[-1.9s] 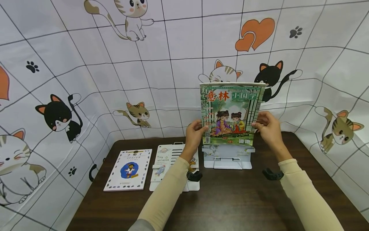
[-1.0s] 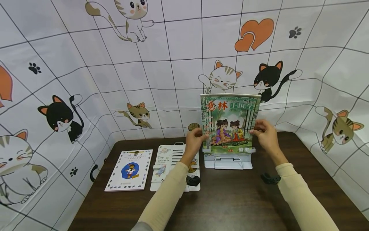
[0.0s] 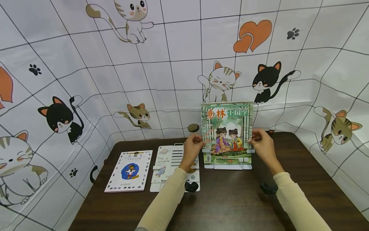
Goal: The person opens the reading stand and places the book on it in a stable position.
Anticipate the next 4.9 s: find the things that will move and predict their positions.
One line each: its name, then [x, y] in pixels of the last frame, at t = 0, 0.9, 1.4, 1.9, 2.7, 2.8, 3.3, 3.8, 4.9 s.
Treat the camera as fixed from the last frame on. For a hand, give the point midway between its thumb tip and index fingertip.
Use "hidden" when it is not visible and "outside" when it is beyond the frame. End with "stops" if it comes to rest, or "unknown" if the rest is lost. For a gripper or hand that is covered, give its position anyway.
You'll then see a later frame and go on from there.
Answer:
left hand: [202, 140] [197, 139] [185, 148] [166, 170] [160, 185] [160, 185] [160, 186] [160, 186] [154, 162]
right hand: [248, 136] [249, 134] [227, 143] [194, 172] [186, 186] [186, 186] [186, 186] [186, 187] [194, 166]

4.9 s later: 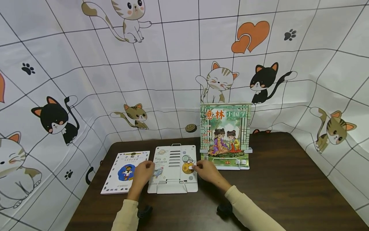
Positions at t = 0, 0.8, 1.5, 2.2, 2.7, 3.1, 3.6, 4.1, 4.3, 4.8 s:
white folding reading stand with space cartoons: [174, 169] [174, 167] [170, 162] [164, 164] [161, 165] [160, 166] [160, 165] [160, 165] [159, 163] [158, 159]
left hand: [152, 163] [150, 161] [147, 156] [145, 148] [146, 143] [144, 145] [152, 159] [156, 161] [153, 160] [145, 157]
right hand: [191, 167] [194, 163] [191, 162] [178, 173] [166, 178] [164, 179] [163, 178] [163, 176] [170, 173] [186, 166]

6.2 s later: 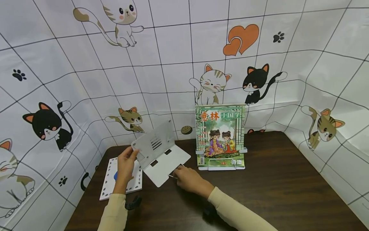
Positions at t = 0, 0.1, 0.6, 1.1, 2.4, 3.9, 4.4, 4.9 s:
white folding reading stand with space cartoons: [160, 153] [160, 153] [161, 154] [163, 156] [167, 157] stops
left hand: [137, 147] [137, 147] [138, 148] [141, 149] [145, 153] [146, 157] [145, 159] [145, 160]
right hand: [175, 178] [173, 179] [170, 178] [174, 169] [178, 166] [182, 159] [187, 137] [184, 136]

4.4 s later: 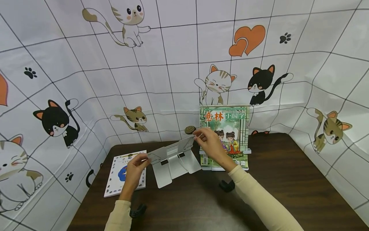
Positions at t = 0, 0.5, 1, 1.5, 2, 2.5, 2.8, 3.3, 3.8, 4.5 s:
white folding reading stand with space cartoons: [172, 158] [172, 158] [171, 161] [174, 164] [173, 165] [174, 166] [174, 166] [173, 166] [172, 165] [173, 160]
left hand: [149, 158] [150, 159] [153, 168] [169, 177] [172, 173] [163, 151] [163, 144] [168, 141] [169, 140] [158, 141]
right hand: [191, 137] [188, 136] [184, 131] [177, 130] [176, 130] [183, 152] [179, 174] [171, 180] [173, 180] [185, 165]

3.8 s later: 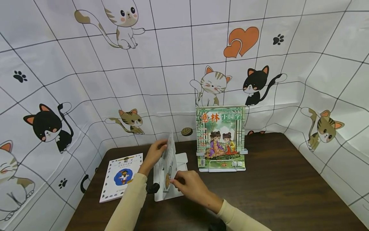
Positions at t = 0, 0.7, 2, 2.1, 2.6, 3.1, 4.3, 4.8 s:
white folding reading stand with space cartoons: [170, 167] [170, 162] [172, 152] stops
left hand: [166, 142] [154, 144] [149, 149] [149, 149] [140, 154] [123, 168] [110, 181] [109, 176]
right hand: [171, 182] [182, 167] [188, 144] [189, 144] [181, 151] [161, 170] [144, 184] [146, 181]

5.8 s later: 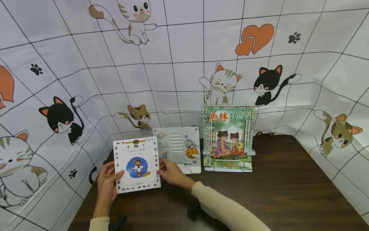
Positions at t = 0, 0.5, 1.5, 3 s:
white book with blue circle picture: [137, 166] [149, 154] [170, 136] [175, 144]
left hand: [119, 165] [130, 154] [150, 138] [157, 143]
right hand: [155, 168] [168, 157] [187, 140] [191, 143]

